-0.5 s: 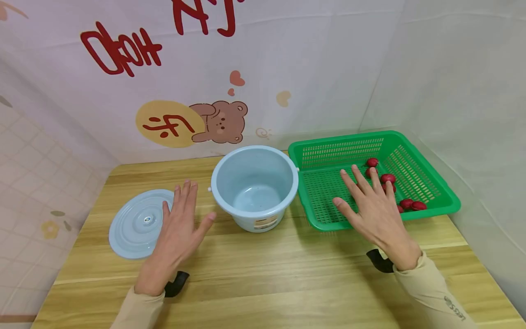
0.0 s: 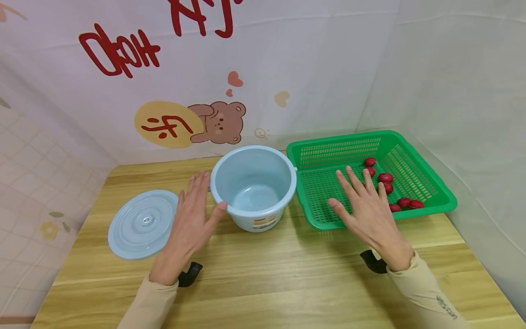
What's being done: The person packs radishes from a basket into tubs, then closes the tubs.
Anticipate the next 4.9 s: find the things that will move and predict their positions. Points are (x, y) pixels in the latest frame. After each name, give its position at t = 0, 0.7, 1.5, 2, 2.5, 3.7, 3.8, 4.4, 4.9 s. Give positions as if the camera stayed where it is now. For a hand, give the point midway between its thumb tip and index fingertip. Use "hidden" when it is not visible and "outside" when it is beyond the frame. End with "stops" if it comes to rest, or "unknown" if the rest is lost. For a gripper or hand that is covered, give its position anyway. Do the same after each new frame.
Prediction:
red radish: hidden (378, 202) (378, 202) (378, 202) (378, 202) (377, 202) (377, 202) (385, 192) (389, 184)

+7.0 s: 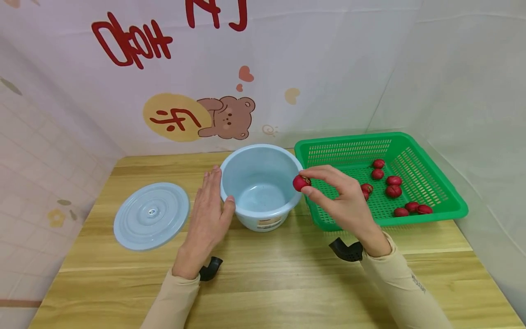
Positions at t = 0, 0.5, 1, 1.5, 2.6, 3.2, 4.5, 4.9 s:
red radish: (301, 183) (285, 187) (280, 194) (267, 188) stops
right hand: (304, 185) (281, 190) (273, 192) (294, 193) (363, 162) (368, 169) (367, 188) (366, 190)

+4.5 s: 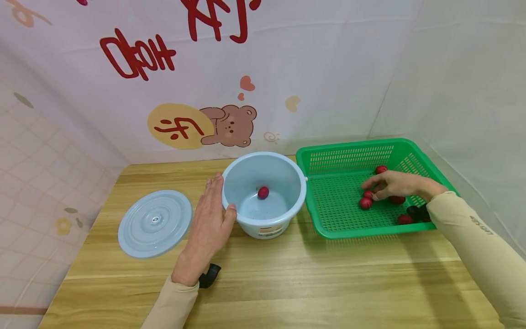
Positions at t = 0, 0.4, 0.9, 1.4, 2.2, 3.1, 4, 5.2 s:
red radish: (369, 195) (369, 195) (370, 192) (373, 184) (380, 171) (369, 167) (342, 170) (284, 184)
right hand: (369, 193) (368, 196) (370, 193) (374, 185) (384, 170) (374, 166) (347, 172) (287, 188)

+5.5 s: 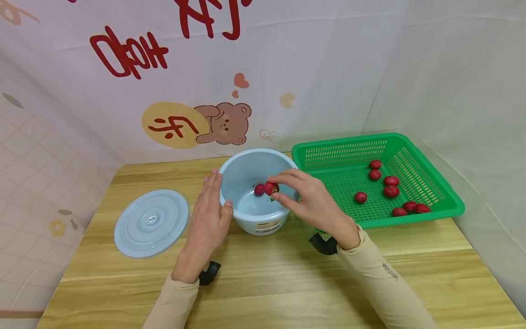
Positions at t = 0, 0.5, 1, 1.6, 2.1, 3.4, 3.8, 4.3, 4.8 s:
red radish: (270, 188) (248, 196) stops
right hand: (271, 191) (266, 198) (280, 197) (329, 189) (349, 189) (359, 195) (357, 198) (361, 203) (363, 199)

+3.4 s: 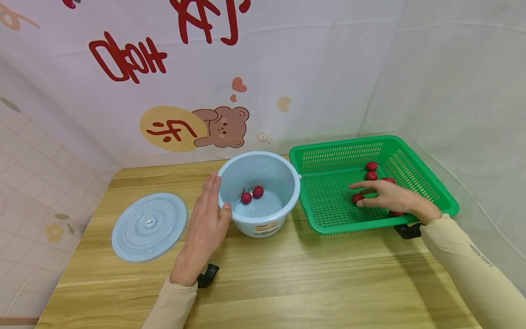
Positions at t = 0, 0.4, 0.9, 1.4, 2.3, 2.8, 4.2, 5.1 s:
red radish: (358, 198) (358, 198) (359, 200) (360, 197) (372, 193) (373, 191) (323, 189) (287, 191)
right hand: (356, 197) (355, 199) (358, 204) (360, 200) (375, 195) (375, 194) (326, 194) (289, 195)

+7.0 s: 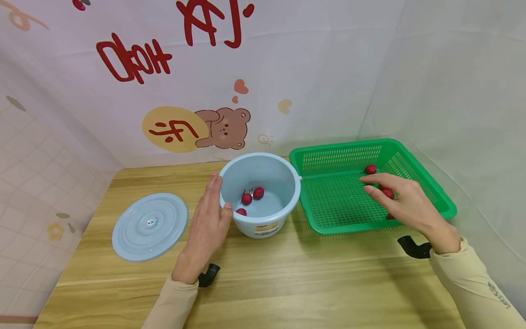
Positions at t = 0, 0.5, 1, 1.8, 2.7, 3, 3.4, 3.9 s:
red radish: (387, 194) (387, 194) (387, 194) (385, 195) (366, 192) stops
red radish: (391, 217) (391, 217) (391, 217) (380, 210) stops
right hand: (366, 187) (384, 191) (390, 195) (389, 193) (381, 191) (380, 191) (387, 204) (390, 209)

